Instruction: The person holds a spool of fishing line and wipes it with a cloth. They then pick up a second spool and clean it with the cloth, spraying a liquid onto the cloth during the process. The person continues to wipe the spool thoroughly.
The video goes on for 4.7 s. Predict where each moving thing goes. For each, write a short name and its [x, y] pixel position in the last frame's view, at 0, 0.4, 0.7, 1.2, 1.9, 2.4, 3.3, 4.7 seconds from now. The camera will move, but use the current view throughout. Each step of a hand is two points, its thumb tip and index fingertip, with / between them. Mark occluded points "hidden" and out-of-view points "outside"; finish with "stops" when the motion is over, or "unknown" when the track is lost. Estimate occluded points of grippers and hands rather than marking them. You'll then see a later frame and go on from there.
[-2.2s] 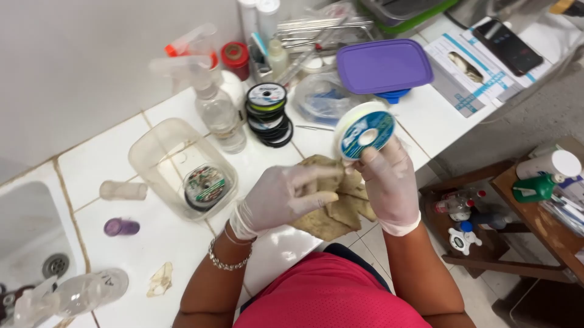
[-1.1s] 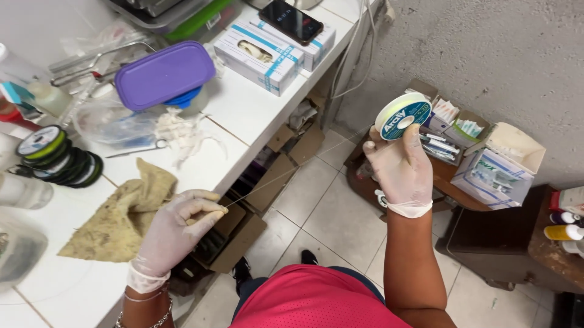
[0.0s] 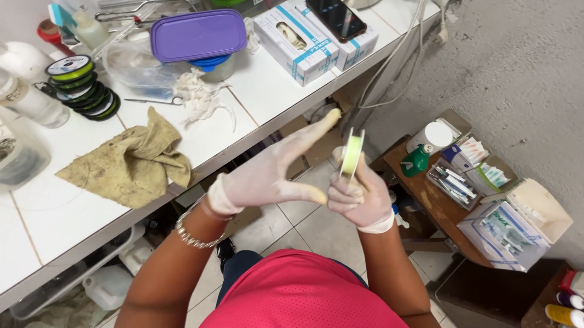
white fishing line spool with blue Araty label: [351, 156] [301, 136] [284, 150] [294, 205] [284, 201] [269, 207] [241, 204] [33, 111]
left hand: [323, 204]/[332, 117] [302, 147]/[302, 104] [266, 145]/[297, 128] [304, 231]/[301, 178] [280, 208]/[294, 178] [282, 231]/[268, 179] [257, 228]/[241, 177] [11, 118]/[60, 90]
right hand: [357, 153]/[339, 159] [330, 178]/[308, 178] [323, 188]/[313, 192] [330, 175]/[324, 189] [304, 203]/[300, 210] [293, 201]/[286, 211] [252, 169]/[249, 172] [112, 127]/[108, 131]

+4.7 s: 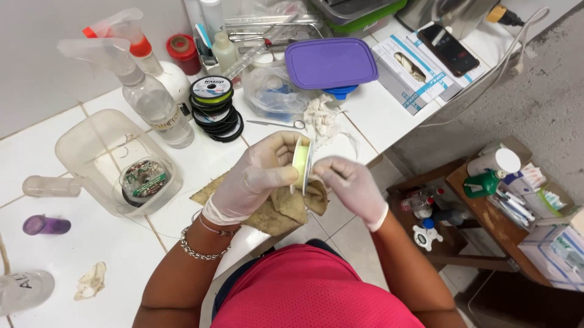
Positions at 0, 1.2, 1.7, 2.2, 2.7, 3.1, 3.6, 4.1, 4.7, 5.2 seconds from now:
white fishing line spool with blue Araty label: [301, 164] [269, 144] [266, 164] [243, 151] [232, 134] [223, 129] [225, 126] [221, 121] [233, 127] [235, 130]
left hand: [303, 176]/[309, 140] [275, 168]/[263, 119] [269, 184]/[281, 146] [227, 163]/[259, 128] [195, 129]/[234, 105] [183, 121]/[225, 104] [191, 114]/[225, 102] [181, 111]/[231, 105] [242, 151]/[215, 98] [246, 156]/[210, 100]
right hand: [317, 170]/[310, 173] [290, 181]/[283, 184] [291, 151]/[285, 152] [303, 131]/[297, 122] [252, 162]/[259, 141] [292, 139]/[291, 133] [240, 176]/[254, 101] [241, 152]/[250, 110] [246, 185]/[262, 106] [254, 165]/[260, 108]

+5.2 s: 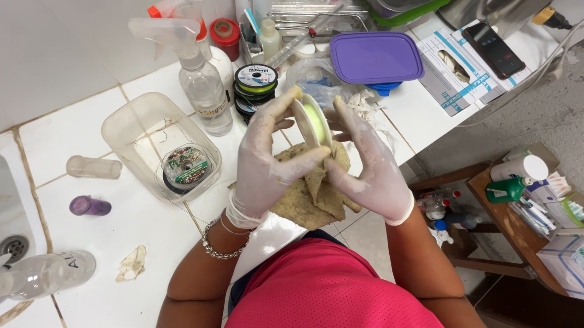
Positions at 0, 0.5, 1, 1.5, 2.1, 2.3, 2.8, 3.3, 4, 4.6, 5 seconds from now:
white fishing line spool with blue Araty label: [313, 123] [333, 141] [352, 129] [382, 124] [341, 165] [334, 160] [319, 144] [331, 140] [332, 141] [295, 102] [326, 136]
left hand: [325, 151]/[293, 90] [344, 168]/[304, 91] [326, 151]/[266, 87] [52, 134]/[33, 79] [340, 172]/[345, 134] [324, 167]/[332, 137] [308, 152]/[310, 128] [324, 154]/[320, 136] [340, 173]/[328, 110] [311, 131]/[274, 71] [331, 158]/[329, 105]
right hand: [327, 160]/[339, 102] [364, 165]/[354, 93] [362, 135]/[371, 109] [394, 129]/[408, 104] [348, 177]/[350, 150] [344, 202]/[374, 109] [376, 140]/[361, 137] [343, 151]/[353, 128] [335, 141]/[327, 161] [334, 160]/[320, 161] [357, 136]/[348, 138]

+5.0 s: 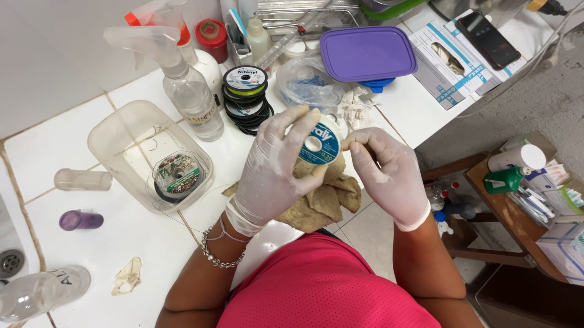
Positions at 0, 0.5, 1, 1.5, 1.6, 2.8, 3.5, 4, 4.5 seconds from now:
white fishing line spool with blue Araty label: [318, 141] [320, 149] [316, 156] [317, 165] [317, 165] [311, 159] [329, 168] [324, 174] [318, 196]
left hand: [325, 162]/[319, 111] [333, 170]/[321, 116] [332, 179]/[324, 123] [331, 192]/[329, 132] [329, 195]/[330, 134] [325, 174]/[313, 127] [319, 188]/[352, 159] [315, 176]/[348, 154] [304, 197]/[347, 192]
right hand: [350, 140]/[341, 142] [348, 143]/[347, 142] [350, 156]/[353, 153] [352, 144]/[350, 144] [352, 144]/[348, 144] [362, 147]/[363, 154] [348, 124]/[349, 130] [339, 125]/[340, 131] [341, 157]/[344, 162]

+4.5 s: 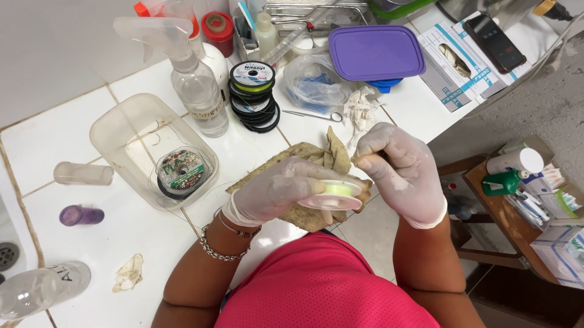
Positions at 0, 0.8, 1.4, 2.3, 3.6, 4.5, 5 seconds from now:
white fishing line spool with blue Araty label: [332, 195] [315, 189] [315, 189] [327, 138] [313, 158] [313, 182] [315, 184]
left hand: [319, 196]/[361, 192] [303, 132]/[330, 207] [305, 131]/[330, 207] [337, 169]/[307, 92] [310, 178]/[322, 152] [297, 186]/[303, 162] [299, 186]/[307, 166]
right hand: [356, 156]/[358, 161] [356, 172]/[355, 167] [347, 184]/[344, 184] [345, 164]/[348, 160] [351, 149]/[351, 152] [294, 232]/[325, 183] [291, 227]/[325, 186]

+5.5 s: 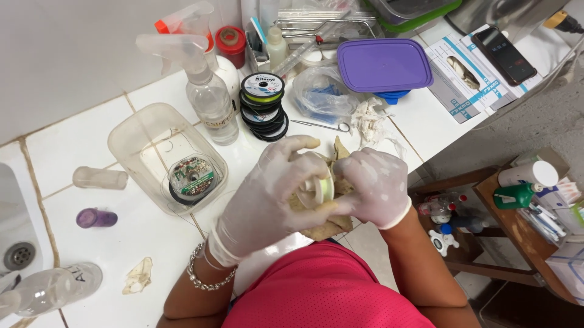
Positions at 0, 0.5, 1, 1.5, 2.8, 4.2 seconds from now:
white fishing line spool with blue Araty label: [317, 182] [320, 188] [310, 176] [314, 170] [327, 163] [393, 162]
left hand: [340, 205]/[325, 173] [338, 204]/[326, 181] [328, 182]/[322, 160] [333, 178]/[317, 148] [312, 149]/[318, 145] [397, 173]/[419, 173]
right hand: [317, 218]/[346, 177] [337, 179]/[351, 190] [336, 203]/[350, 198] [360, 182]/[356, 194] [354, 144]/[346, 163] [418, 180]/[424, 160]

